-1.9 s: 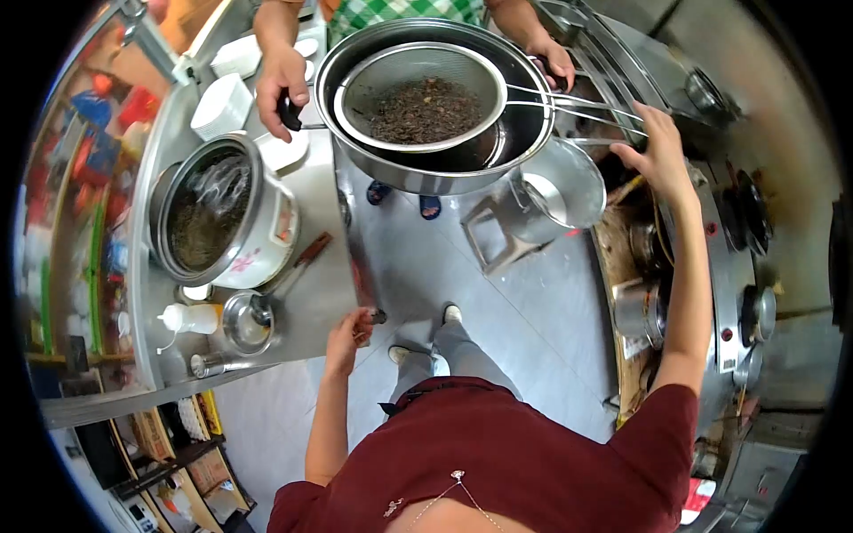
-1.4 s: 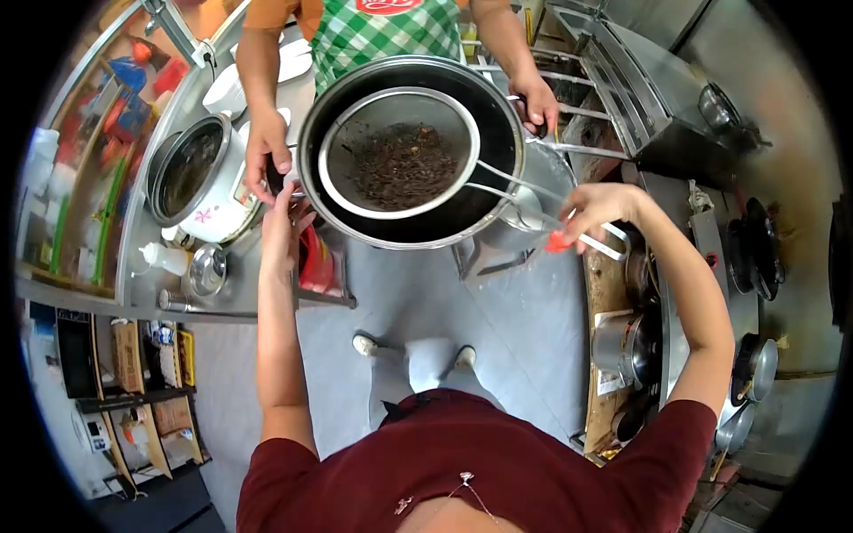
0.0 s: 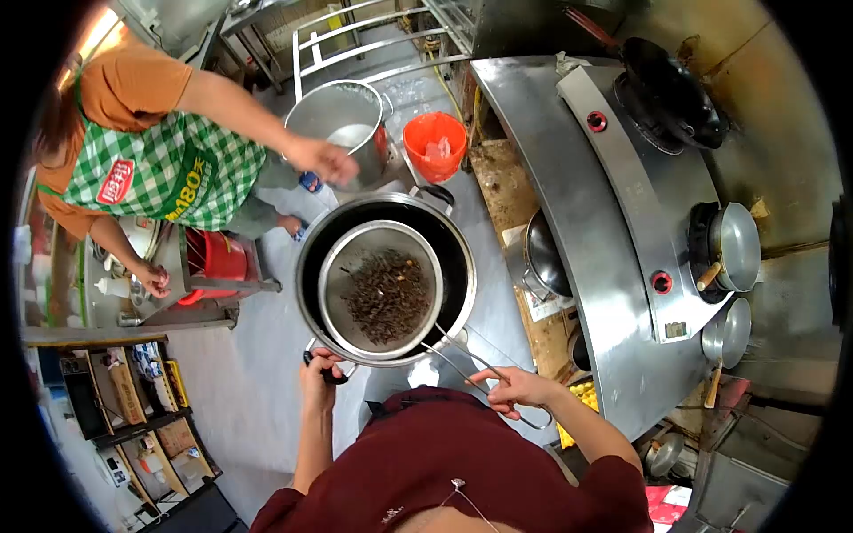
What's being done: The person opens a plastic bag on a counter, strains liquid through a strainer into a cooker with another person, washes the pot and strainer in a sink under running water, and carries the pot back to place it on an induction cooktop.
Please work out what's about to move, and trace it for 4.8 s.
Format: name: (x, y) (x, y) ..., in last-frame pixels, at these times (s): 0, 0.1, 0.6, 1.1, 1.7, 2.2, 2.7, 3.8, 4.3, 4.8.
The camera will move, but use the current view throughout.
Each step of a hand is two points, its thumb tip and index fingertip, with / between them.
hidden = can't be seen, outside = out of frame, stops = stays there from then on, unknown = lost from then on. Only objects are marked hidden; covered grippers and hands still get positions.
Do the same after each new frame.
steel pot with black interior and handles: (385, 277) (411, 275) (425, 208) (412, 174) (420, 200) (431, 221) (429, 213) stops
long-handled mesh strainer: (381, 290) (401, 283) (443, 228) (443, 191) (444, 215) (442, 234) (439, 237) (443, 124) (437, 135) (436, 146)
left hand: (327, 362)/(328, 352) (346, 351)/(350, 341) (382, 265)/(387, 263) (383, 229)/(387, 228) (407, 239)/(407, 239) (406, 260)/(405, 261) (396, 266)/(396, 269) (404, 298)/(402, 297) stops
right hand: (490, 399)/(471, 383) (507, 391)/(488, 375) (499, 322)/(487, 310) (478, 262)/(471, 255) (467, 264)/(462, 260) (455, 273)/(452, 270) (457, 271)/(453, 268) (460, 192)/(465, 174) (465, 195)/(467, 177) (465, 205)/(469, 186)

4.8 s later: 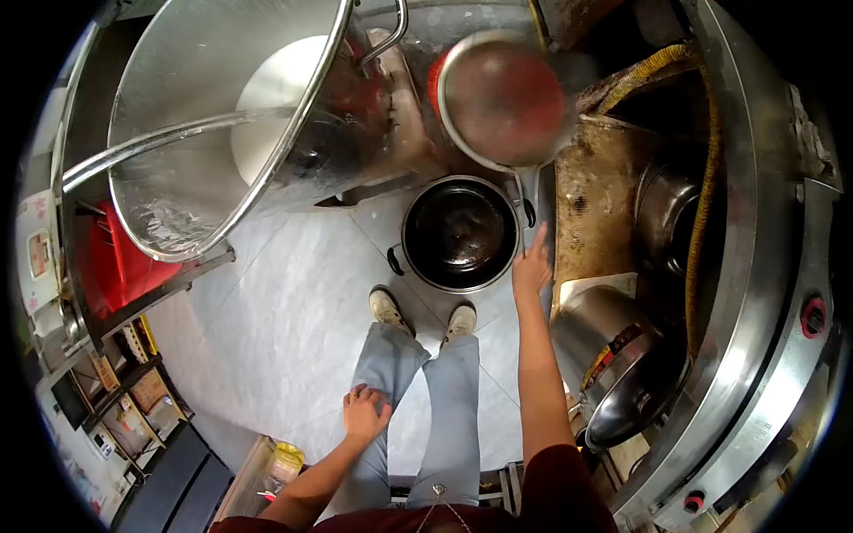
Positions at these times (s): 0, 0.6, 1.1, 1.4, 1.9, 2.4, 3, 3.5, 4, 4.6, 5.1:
steel pot with black interior and handles: (460, 233) (460, 233) (455, 232) (458, 236) (306, 344) hidden hidden hidden hidden hidden outside
long-handled mesh strainer: (507, 101) (526, 212) (518, 284) (511, 341) (510, 378) (275, 390) (103, 343) (89, 276) (93, 267) (108, 360) (149, 443)
left hand: (386, 406)/(383, 399) (370, 308)/(363, 302) (401, 269)/(388, 261) (408, 272)/(407, 271) (318, 336)/(315, 342) unknown
right hand: (531, 249)/(551, 222) (503, 385)/(497, 355) (493, 438)/(487, 413) (496, 473)/(492, 451) (515, 521)/(511, 495) (428, 531)/(416, 497) (157, 410)/(160, 394) (119, 330)/(121, 327) (116, 309)/(121, 311) (93, 343)/(107, 345) (136, 436)/(149, 436)

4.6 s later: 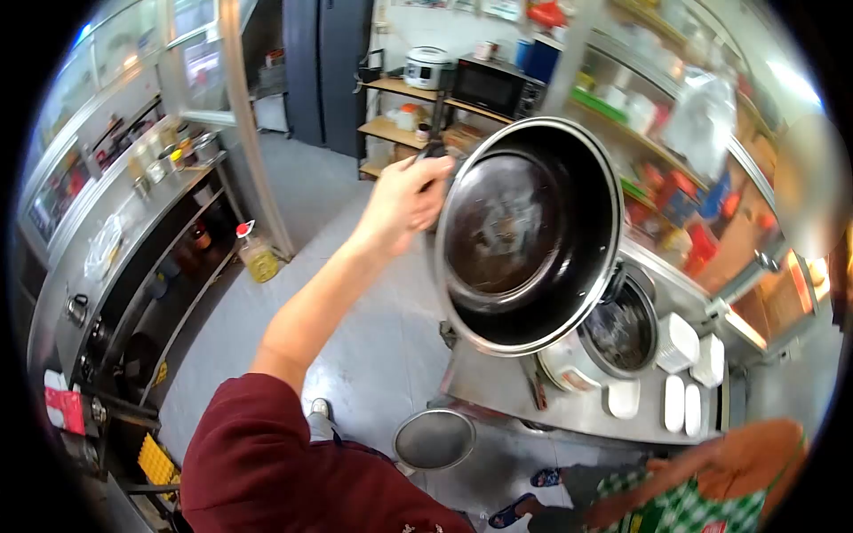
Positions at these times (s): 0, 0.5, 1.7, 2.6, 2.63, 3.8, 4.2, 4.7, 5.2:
steel pot with black interior and handles: (528, 236) (260, 177) (563, 122) (705, 211) (708, 215) (778, 281) (788, 295) (792, 313) (787, 333)
long-handled mesh strainer: (435, 438) (354, 303) (581, 196) (705, 261) (707, 264) (773, 324) (787, 326) (790, 341) (790, 348)
left hand: (446, 160)/(430, 188) (272, 194)/(269, 199) (554, 150)/(549, 151) (704, 228)/(700, 227) (707, 231)/(703, 231) (772, 280)/(771, 280) (790, 292)/(789, 292) (796, 312)/(795, 313) (786, 338)/(785, 338)
right hand: (446, 486)/(437, 477) (368, 375)/(358, 371) (543, 195)/(544, 197) (685, 249)/(684, 253) (688, 253)/(688, 256) (765, 322)/(764, 324) (779, 328)/(778, 329) (784, 336)/(783, 338) (786, 341)/(784, 343)

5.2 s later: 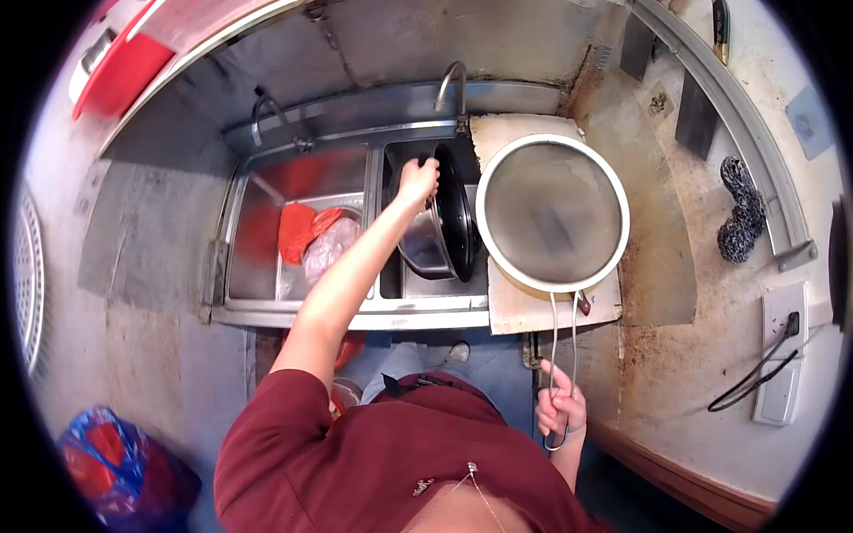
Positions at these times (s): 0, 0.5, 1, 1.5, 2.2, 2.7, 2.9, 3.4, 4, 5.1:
long-handled mesh strainer: (552, 213) (493, 185) (437, 201) (454, 223) (440, 208) (440, 208) (435, 203) (419, 196) (433, 182) (435, 216)
left hand: (435, 161)/(434, 169) (400, 214)/(391, 220) (404, 230)/(410, 238) (456, 127)/(469, 133) (455, 132)/(468, 138) (454, 219)/(453, 201) (445, 185)/(441, 183) (423, 173)/(424, 176) (440, 173)/(426, 166) (442, 189)/(444, 192)
right hand: (558, 399)/(545, 362) (504, 342)/(493, 314) (459, 315)/(464, 295) (452, 305)/(475, 291) (441, 290)/(457, 265) (444, 292)/(458, 266) (458, 290)/(461, 258) (473, 269)/(465, 243) (458, 270)/(467, 239) (440, 297)/(460, 282)

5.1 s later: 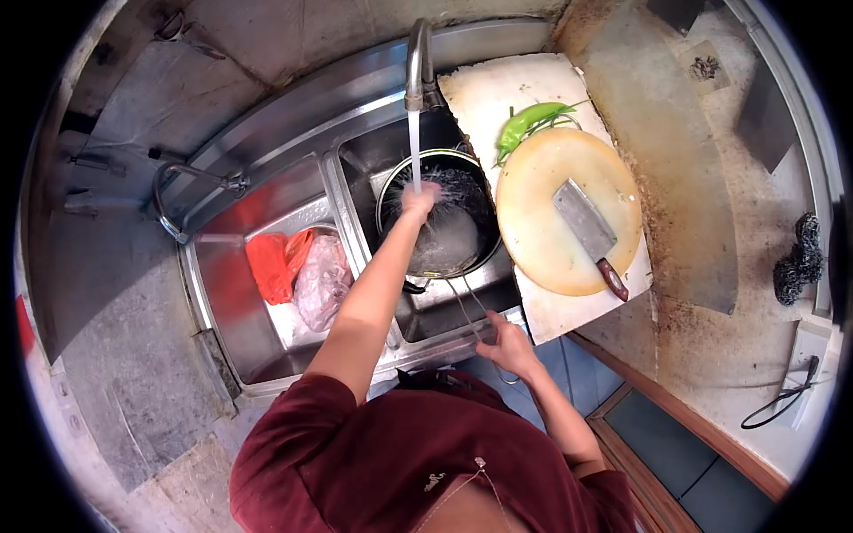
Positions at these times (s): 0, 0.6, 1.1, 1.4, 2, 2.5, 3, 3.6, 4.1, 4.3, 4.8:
steel pot with black interior and handles: (439, 215) (439, 215) (439, 215) (439, 215) (442, 216) (444, 258) (484, 342) (477, 483) (584, 532) (584, 518) outside
long-handled mesh strainer: (440, 240) (440, 244) (455, 222) (469, 219) (467, 219) (483, 274) (489, 345) (475, 441) (595, 527) outside outside
left hand: (429, 184)/(432, 186) (424, 96)/(434, 108) (438, 96)/(436, 104) (422, 119)/(421, 127) (409, 253)/(409, 262) (448, 206)/(439, 210) (579, 309)/(536, 281) (589, 479)/(575, 457) outside (611, 528)/(610, 525) outside
right hand: (480, 347)/(493, 314) (484, 346)/(490, 323) (497, 331)/(495, 316) (500, 319)/(495, 309) (500, 319)/(498, 305) (515, 347)/(515, 337) (524, 418)/(501, 373) (462, 488)/(452, 456) outside outside outside

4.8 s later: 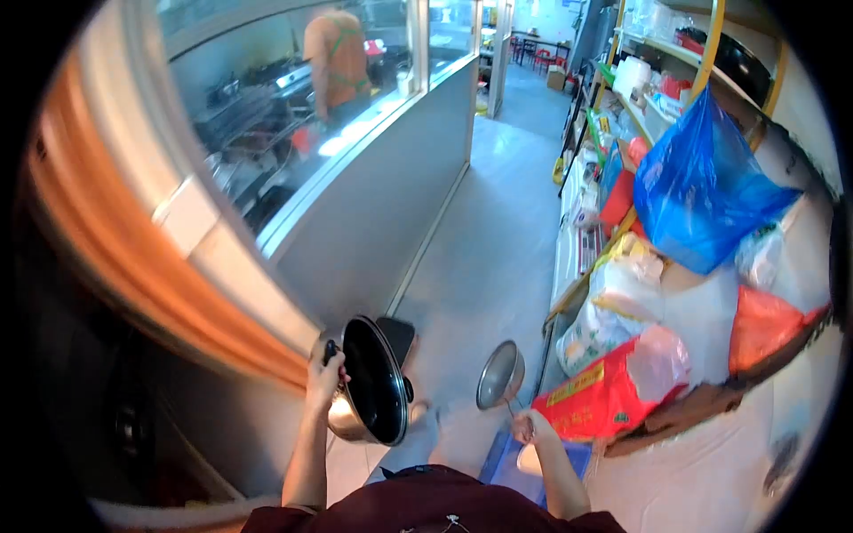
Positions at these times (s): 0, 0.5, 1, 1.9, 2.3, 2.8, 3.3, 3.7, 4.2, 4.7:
steel pot with black interior and handles: (367, 381) (467, 177) (492, 111) (507, 80) (493, 72) (485, 67) (478, 68) (466, 65) (466, 64) (462, 73)
long-handled mesh strainer: (500, 376) (537, 246) (539, 140) (538, 96) (533, 84) (520, 78) (507, 72) (496, 73) (482, 74) (473, 72)
left hand: (342, 357)/(342, 362) (461, 151)/(459, 158) (499, 97)/(497, 102) (507, 73)/(507, 75) (492, 69)/(492, 70) (480, 67)/(481, 68) (470, 69)/(471, 71) (461, 67)/(462, 69) (459, 66)/(459, 68) (457, 76)/(458, 77)
right hand: (516, 419)/(523, 422) (556, 286)/(560, 290) (550, 155)/(552, 157) (546, 99)/(549, 101) (539, 86)/(541, 87) (526, 78)/(529, 79) (515, 71)/(518, 72) (504, 71)/(506, 71) (489, 71)/(491, 70) (482, 68)/(483, 68)

